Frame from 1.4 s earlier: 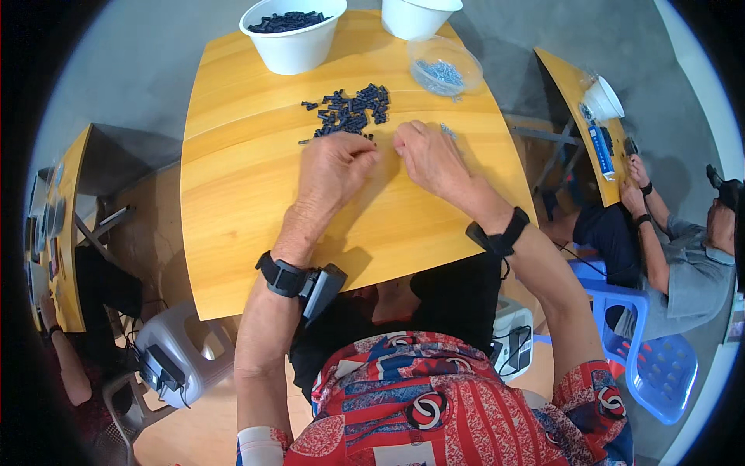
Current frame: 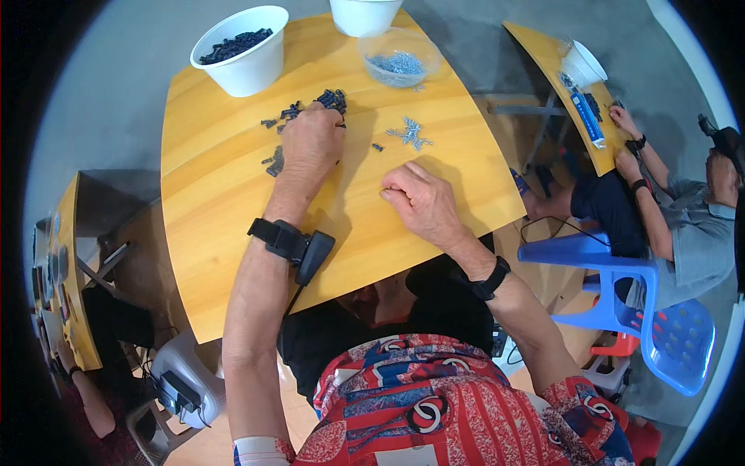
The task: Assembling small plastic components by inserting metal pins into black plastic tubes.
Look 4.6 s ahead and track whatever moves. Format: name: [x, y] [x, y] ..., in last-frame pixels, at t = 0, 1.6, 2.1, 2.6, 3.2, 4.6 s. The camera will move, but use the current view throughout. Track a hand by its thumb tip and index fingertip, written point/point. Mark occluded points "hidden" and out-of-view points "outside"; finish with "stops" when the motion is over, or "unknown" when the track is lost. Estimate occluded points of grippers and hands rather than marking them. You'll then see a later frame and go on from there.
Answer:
black plastic tube: hidden [369, 170] [369, 169] [372, 174] [381, 179] [378, 185]
small metal pin: hidden [387, 141] [389, 180] [391, 176] [383, 174] hidden
left hand: [338, 131]/[336, 124] [368, 178]/[370, 171] [367, 177]/[369, 172] [370, 182]/[372, 175] [379, 189]/[381, 183] [379, 192]/[380, 190]
right hand: [390, 194]/[393, 189] [405, 149]/[400, 144] [395, 182]/[396, 176] [394, 180]/[396, 177] [386, 177]/[385, 173] [382, 178]/[380, 171]

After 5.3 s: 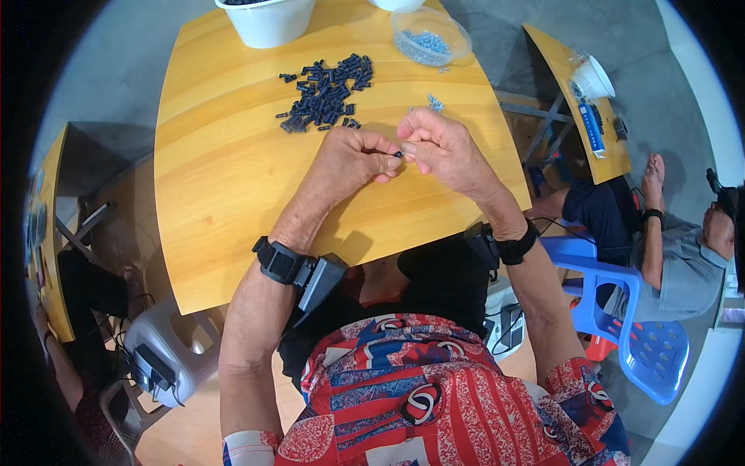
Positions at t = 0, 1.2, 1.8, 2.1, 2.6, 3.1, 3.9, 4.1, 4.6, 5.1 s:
black plastic tube: [398, 154] hidden [396, 146] [395, 147] [388, 150] [395, 152] [403, 163] [399, 155] [418, 197] [420, 207]
left hand: [397, 164]/[400, 158] [397, 160]/[397, 162] [393, 151]/[394, 154] [393, 151]/[394, 154] [389, 155]/[390, 159] [391, 157]/[396, 158] [398, 169]/[400, 170] [394, 160]/[397, 161] [411, 198]/[413, 196] [414, 213]/[415, 211]
right hand: [408, 152]/[405, 142] [399, 149]/[399, 141] [414, 146]/[411, 144] [415, 152]/[409, 147] [404, 160]/[404, 160] [413, 163]/[410, 159] [426, 131]/[428, 128] [414, 128]/[421, 125] [404, 125]/[407, 119] [367, 128]/[370, 119]

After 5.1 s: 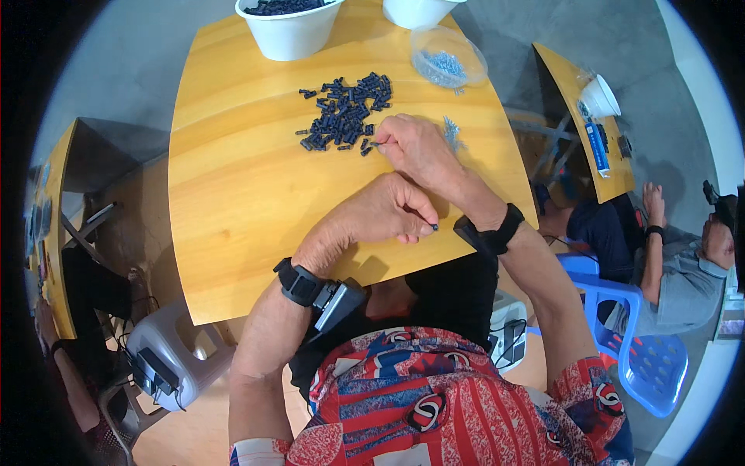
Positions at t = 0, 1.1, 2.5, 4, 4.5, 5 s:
black plastic tube: [434, 227] [420, 176] [411, 164] [404, 160] [405, 161] [410, 164]
black plastic tube: [374, 143] [427, 174] [415, 161] stops
left hand: [428, 233]/[429, 231] [414, 182]/[419, 182] [409, 171]/[415, 167] [403, 167]/[407, 166] [401, 168]/[406, 167] [405, 169]/[412, 173]
right hand: [383, 148]/[387, 139] [440, 176]/[431, 172] [426, 160]/[416, 159] [420, 173]/[420, 169] stops

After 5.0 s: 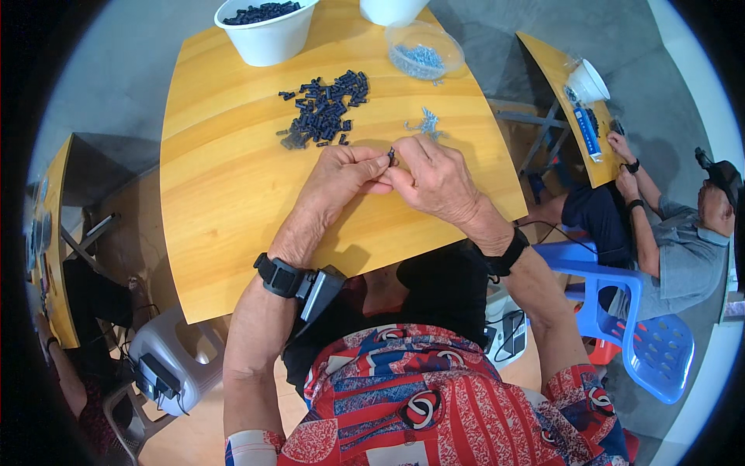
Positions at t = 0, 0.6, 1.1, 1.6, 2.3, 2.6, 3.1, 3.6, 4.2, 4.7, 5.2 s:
black plastic tube: hidden hidden hidden hidden hidden hidden hidden [369, 104] hidden hidden [413, 185]
left hand: [385, 161]/[393, 165] [387, 169]/[394, 179] [383, 178]/[394, 182] [386, 174]/[391, 180] [380, 170]/[384, 171] [397, 184]/[398, 183] [413, 207]/[414, 203] [398, 167]/[401, 167] [382, 153]/[383, 149] [389, 160]/[394, 155] [405, 190]/[405, 190]
right hand: [398, 168]/[405, 160] [390, 180]/[405, 169] [381, 194]/[401, 184] [394, 187]/[410, 181] [517, 161]/[515, 149] [520, 144]/[514, 135] [350, 110]/[347, 104] [376, 114]/[377, 108] [391, 158]/[392, 153] [400, 158]/[401, 154] [406, 142]/[401, 142]

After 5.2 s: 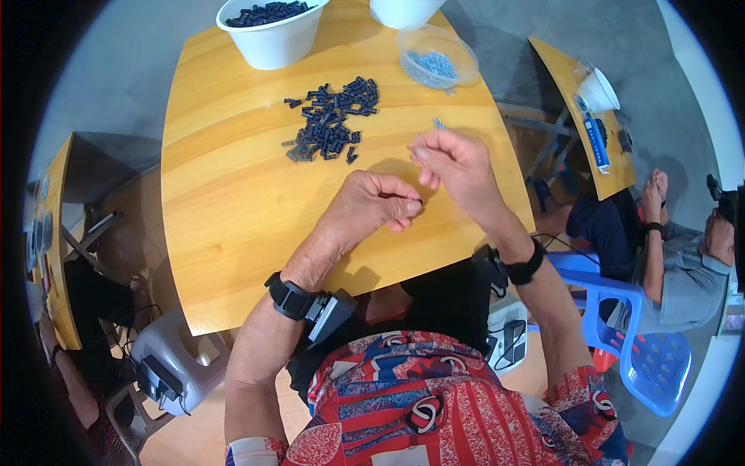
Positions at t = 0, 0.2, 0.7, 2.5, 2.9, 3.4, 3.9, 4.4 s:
black plastic tube: [420, 202] [420, 213] [418, 198] [406, 172] [404, 177] [404, 177] [403, 175] hidden
small metal pin: hidden hidden [418, 136] [409, 167] [405, 170] [407, 176] hidden hidden
left hand: [411, 206]/[411, 206] [414, 216]/[414, 216] [412, 202]/[415, 200] [401, 179]/[405, 175] [401, 183]/[406, 181] [399, 183]/[403, 182] [398, 180]/[402, 178] [396, 184]/[400, 188]
right hand: [414, 158]/[409, 157] [397, 127]/[395, 123] [425, 133]/[426, 131] [414, 168]/[410, 166] [410, 174]/[410, 176] [412, 179]/[410, 175] [416, 180]/[413, 172] [412, 192]/[410, 190]

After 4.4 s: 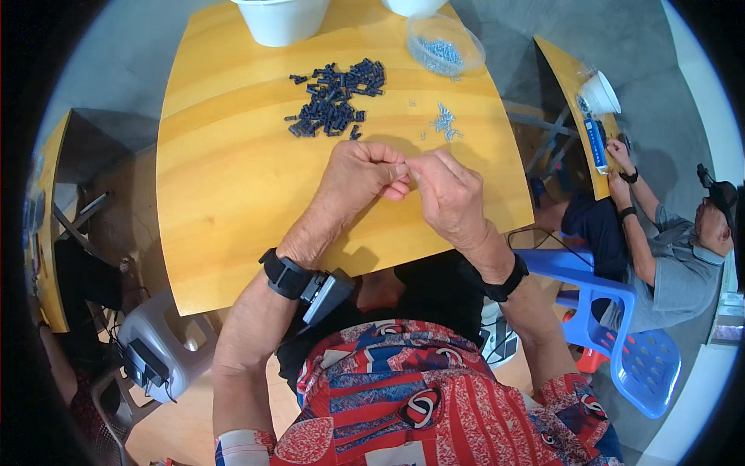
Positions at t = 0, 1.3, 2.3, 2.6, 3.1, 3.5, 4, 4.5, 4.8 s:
black plastic tube: hidden [421, 217] [417, 185] [413, 166] [409, 157] [409, 158] [408, 161] [407, 159] [404, 150]
black plastic tube: hidden hidden [409, 145] [425, 147] [418, 156] [418, 157] [413, 159] [411, 158] [408, 147]
left hand: [403, 166]/[407, 171] [418, 219]/[416, 221] [415, 191]/[414, 191] [406, 172]/[409, 172] [402, 164]/[406, 163] [401, 164]/[406, 163] [403, 166]/[406, 166] [402, 164]/[406, 166] [400, 155]/[405, 156]
right hand: [420, 174]/[419, 172] [380, 124]/[376, 116] [414, 146]/[411, 138] [431, 150]/[427, 135] [425, 159]/[421, 149] [425, 158]/[423, 152] [424, 159]/[423, 157] [418, 158]/[415, 154] [415, 150]/[411, 142]

